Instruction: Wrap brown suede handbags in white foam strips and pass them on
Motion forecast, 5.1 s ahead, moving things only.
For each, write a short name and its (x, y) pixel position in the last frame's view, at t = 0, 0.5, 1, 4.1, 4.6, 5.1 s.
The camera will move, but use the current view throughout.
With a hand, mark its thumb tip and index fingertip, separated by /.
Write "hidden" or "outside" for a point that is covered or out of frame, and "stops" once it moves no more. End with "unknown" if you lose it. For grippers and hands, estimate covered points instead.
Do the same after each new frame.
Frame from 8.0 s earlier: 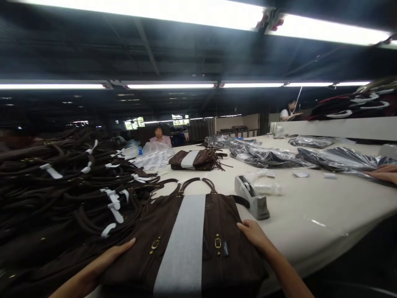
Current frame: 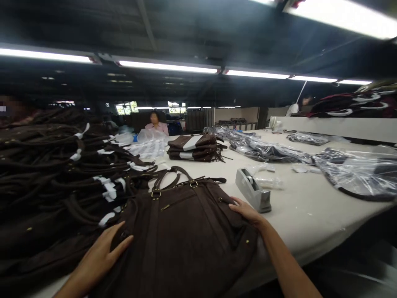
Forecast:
brown suede handbag: (183, 236) (189, 244) (189, 222) (170, 224) (175, 223) (163, 240)
left hand: (126, 239)/(126, 222) (114, 268)/(114, 250) (143, 229)/(139, 224) (112, 253)/(115, 257) (108, 231)/(107, 234) (87, 229)/(88, 239)
right hand: (228, 206)/(226, 200) (237, 207)/(239, 200) (234, 202)/(233, 199) unknown

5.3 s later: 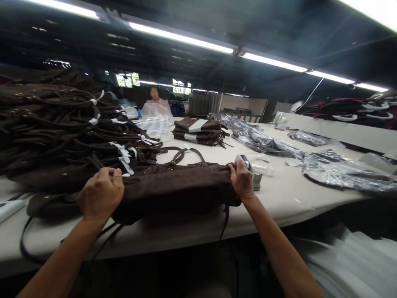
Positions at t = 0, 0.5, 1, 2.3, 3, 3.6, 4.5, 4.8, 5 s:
brown suede handbag: (177, 190) (181, 187) (186, 187) (183, 186) (184, 186) (191, 154) (188, 179) stops
left hand: (124, 169)/(121, 172) (171, 195)/(163, 175) (171, 173)/(167, 171) (158, 202)/(173, 198) (158, 211)/(169, 198) (158, 163)/(171, 156) (137, 195)/(148, 192) (147, 206)/(157, 189) (160, 204)/(172, 185)
right hand: (230, 164)/(232, 168) (231, 162)/(232, 166) (221, 160)/(224, 151) (221, 192)/(213, 189) (220, 210)/(212, 191) (231, 170)/(220, 158) (237, 194)/(224, 187) (235, 195)/(221, 188) (234, 196)/(221, 188)

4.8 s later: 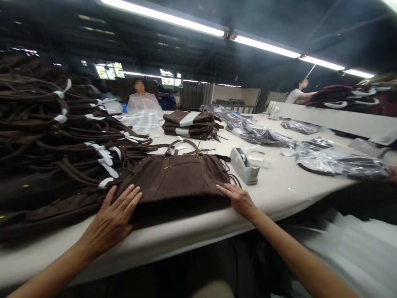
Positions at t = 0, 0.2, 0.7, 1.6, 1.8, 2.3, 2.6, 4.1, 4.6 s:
brown suede handbag: (179, 180) (180, 181) (179, 181) (180, 181) (177, 184) (177, 183) (178, 184) (176, 187) (182, 189)
left hand: (134, 215)/(145, 195) (150, 211)/(162, 189) (150, 204)/(166, 192) (161, 209)/(172, 198) (148, 207)/(158, 197) (120, 208)/(138, 199) (121, 202)/(138, 195) unknown
right hand: (233, 193)/(218, 186) (232, 194)/(218, 187) (208, 193)/(196, 183) (189, 202)/(174, 194) (190, 202)/(176, 198) (197, 205)/(180, 196) (187, 211)/(165, 200) (218, 218)/(210, 206) (215, 234)/(209, 214)

